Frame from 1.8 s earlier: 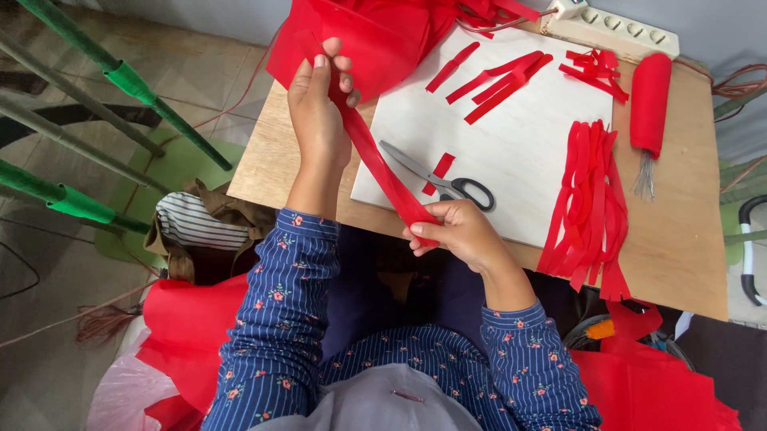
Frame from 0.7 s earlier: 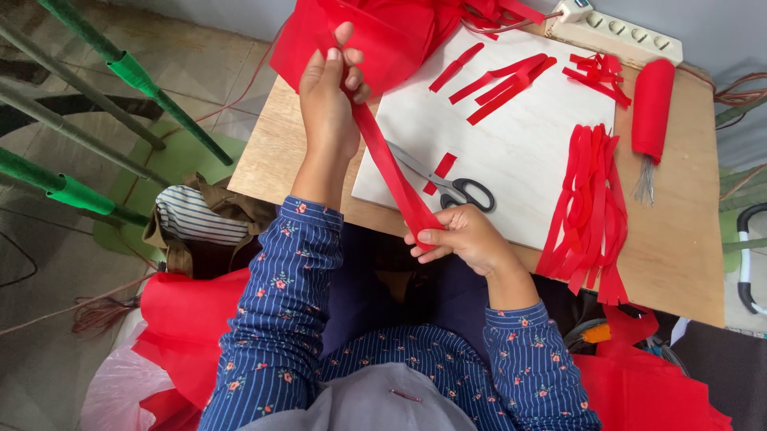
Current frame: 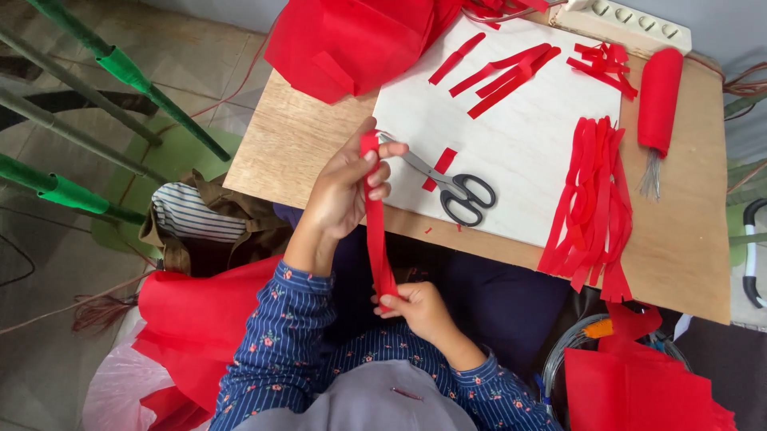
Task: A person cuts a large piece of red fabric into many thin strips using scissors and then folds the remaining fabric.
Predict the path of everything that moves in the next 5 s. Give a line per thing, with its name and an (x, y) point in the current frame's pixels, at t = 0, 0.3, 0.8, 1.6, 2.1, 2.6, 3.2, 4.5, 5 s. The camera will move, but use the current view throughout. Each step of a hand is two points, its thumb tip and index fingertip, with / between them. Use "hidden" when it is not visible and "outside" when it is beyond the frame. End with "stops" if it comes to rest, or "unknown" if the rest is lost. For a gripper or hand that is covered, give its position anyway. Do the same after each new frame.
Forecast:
long red fabric strip: (376, 227) (349, 253) (342, 278) (330, 279) (331, 280) (332, 271) (349, 245) (337, 269) (371, 240)
black-handled scissors: (446, 183) (446, 183) (438, 178) (410, 287) (414, 288) (415, 271) (422, 235) (381, 153) (389, 159)
left hand: (376, 154)/(372, 118) (382, 201)/(354, 132) (373, 244)/(382, 177) (364, 238)/(365, 167) (368, 241)/(373, 170) (383, 232)/(397, 170) (398, 195)/(416, 151) (339, 234)/(352, 250) (329, 180)/(334, 181)
right hand: (380, 299)/(376, 296) (401, 290)/(404, 278) (458, 209)/(461, 174) (426, 325)/(397, 301) (437, 324)/(398, 303) (414, 299)/(399, 279) (422, 265)/(410, 244) (391, 181)/(396, 165) (385, 266)/(370, 259)

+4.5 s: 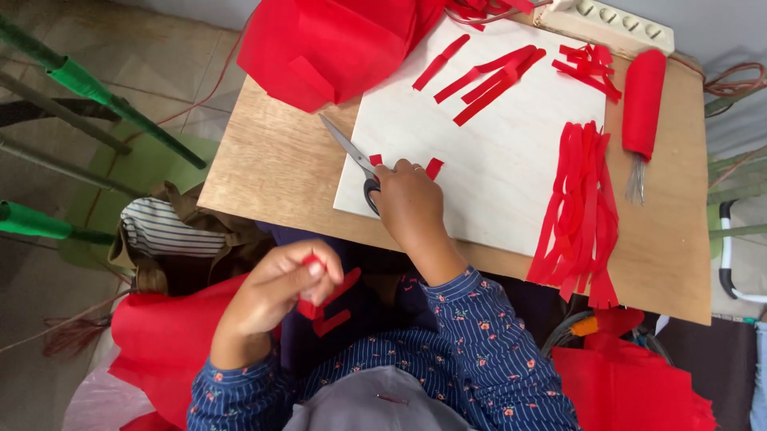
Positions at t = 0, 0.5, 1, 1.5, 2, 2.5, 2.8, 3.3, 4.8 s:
long red fabric strip: (321, 302) (355, 263) (426, 260) (487, 260) (500, 253) (502, 178) stops
black-handled scissors: (364, 165) (373, 173) (373, 173) (373, 173) (373, 173) (373, 173) (370, 169) (350, 167) (372, 190)
short red fabric strip: (433, 170) (433, 170) (433, 170) (433, 170) (433, 170) (433, 170) (421, 178) (389, 181) (538, 85)
small red fabric offcut: (376, 160) (376, 160) (376, 160) (376, 160) (376, 160) (376, 160) (376, 160) (387, 175) (542, 49)
left hand: (321, 266)/(337, 279) (309, 206)/(314, 207) (327, 214)/(340, 190) (367, 257)/(363, 244) (422, 308)/(423, 287) (387, 247)/(394, 224) (396, 215)/(388, 207) (367, 214)/(359, 211) (386, 243)/(383, 233)
right hand: (375, 194)/(381, 177) (373, 290)/(356, 280) (507, 287)/(509, 270) (589, 248)/(605, 240) (574, 185)/(588, 169) (487, 123)/(492, 92) (428, 165)/(422, 160) (394, 164)/(387, 157) (400, 299)/(399, 302)

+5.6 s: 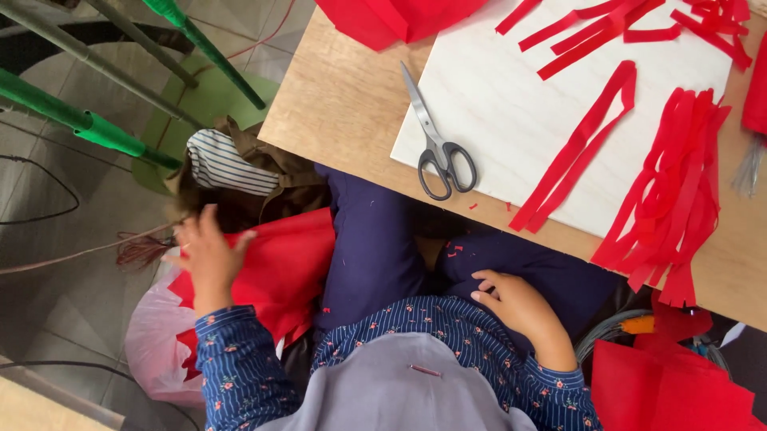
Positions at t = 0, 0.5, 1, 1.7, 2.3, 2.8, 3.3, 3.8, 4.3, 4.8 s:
black-handled scissors: (434, 141) (434, 141) (472, 124) (491, 113) stops
large red fabric sheet: (273, 273) (268, 279) (270, 283) (365, 173) (369, 179) (370, 139) (366, 179) (376, 183) (396, 186) (360, 175)
left hand: (251, 235)/(211, 204) (224, 263)/(204, 239) (192, 263)/(193, 225) (372, 139)/(316, 35) (330, 260)/(270, 191) (195, 181)/(206, 119) (441, 188)/(420, 131) (426, 221)/(430, 156) (434, 167)/(454, 107) (365, 32)/(405, 41)
right hand: (477, 295)/(472, 277) (444, 278)/(437, 273) (432, 191)/(451, 146) (412, 233)/(480, 157) (510, 155)/(508, 150) (580, 181)/(596, 155) (539, 214)/(539, 196) (490, 153)/(498, 131) (529, 126)/(541, 104) (397, 183)/(399, 139)

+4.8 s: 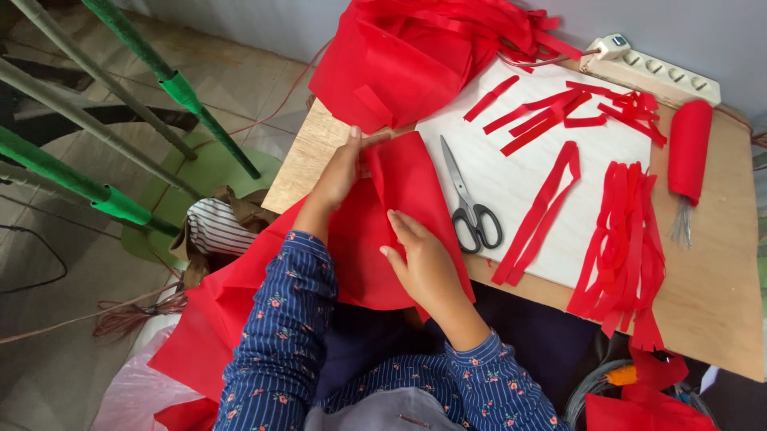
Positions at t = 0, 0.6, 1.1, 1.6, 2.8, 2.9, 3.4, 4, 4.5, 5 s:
large red fabric sheet: (354, 239) (358, 239) (373, 235) (398, 245) (412, 253) (421, 247) (425, 231) (424, 238) (414, 243) (419, 257)
left hand: (358, 125)/(389, 130) (371, 169)/(375, 144) (362, 165)/(354, 154) (368, 182)/(364, 168) (354, 207)/(377, 183) (368, 194)/(395, 165) (371, 184)/(390, 148) (355, 190)/(373, 140) (351, 200)/(365, 168) (350, 224)/(365, 160)
right hand: (387, 246)/(387, 208) (428, 278)/(454, 261) (500, 267)/(507, 247) (482, 275)/(515, 240) (492, 280)/(533, 223) (499, 276)/(545, 215) (493, 273)/(518, 219) (494, 281)/(525, 231) (491, 297)/(526, 242) (489, 303)/(555, 248)

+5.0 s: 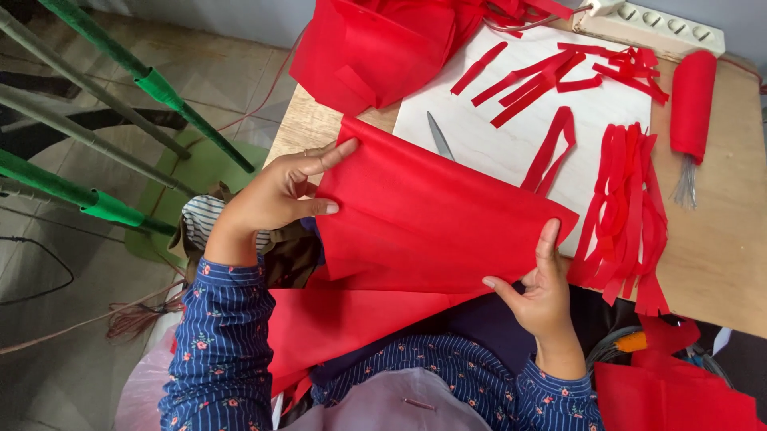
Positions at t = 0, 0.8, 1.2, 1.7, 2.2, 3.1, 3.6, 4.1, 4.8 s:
large red fabric sheet: (413, 239) (405, 232) (381, 220) (348, 213) (376, 196) (408, 188) (408, 190) (406, 197) (400, 196)
left hand: (339, 212)/(348, 144) (321, 190)/(336, 163) (296, 170)/(310, 147) (280, 160)/(288, 145) (328, 111)/(342, 113) (381, 122)/(386, 122) (445, 182)/(405, 123) stops
right hand: (490, 281)/(553, 220) (481, 284)/(545, 209) (450, 259)/(502, 177) (412, 240)/(457, 155) (417, 248)/(493, 193) (437, 237)/(517, 191) (440, 243)/(521, 193) (455, 247)/(528, 195) (524, 186)/(524, 164)

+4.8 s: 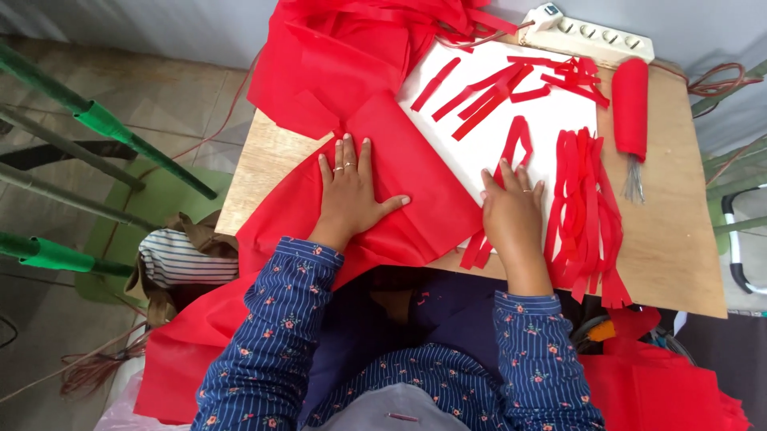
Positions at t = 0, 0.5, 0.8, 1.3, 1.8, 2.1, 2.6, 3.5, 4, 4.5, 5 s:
black-handled scissors: hidden hidden (441, 204) (437, 217) (500, 366) (421, 378) (421, 378) (421, 378) (421, 378) hidden hidden
large red fabric sheet: (366, 215) (363, 216) (360, 216) (356, 221) (358, 220) (357, 218) (359, 217) (441, 321) (219, 202) (271, 189) (287, 186)
left hand: (410, 201)/(367, 141) (404, 192)/(366, 141) (402, 192)/(365, 141) (404, 195)/(364, 142) (404, 194)/(364, 140) (404, 194)/(364, 141) (403, 194)/(365, 141) (215, 340)/(212, 322) unknown
right hand: (485, 195)/(483, 174) (463, 205)/(454, 196) (443, 203)/(427, 181) (450, 229)/(457, 201) (511, 363)/(510, 364) (488, 298)/(492, 296) (418, 134)/(426, 136) (681, 279)/(658, 288) (457, 143)/(454, 143) (428, 143)/(435, 152) (438, 148)/(446, 146)

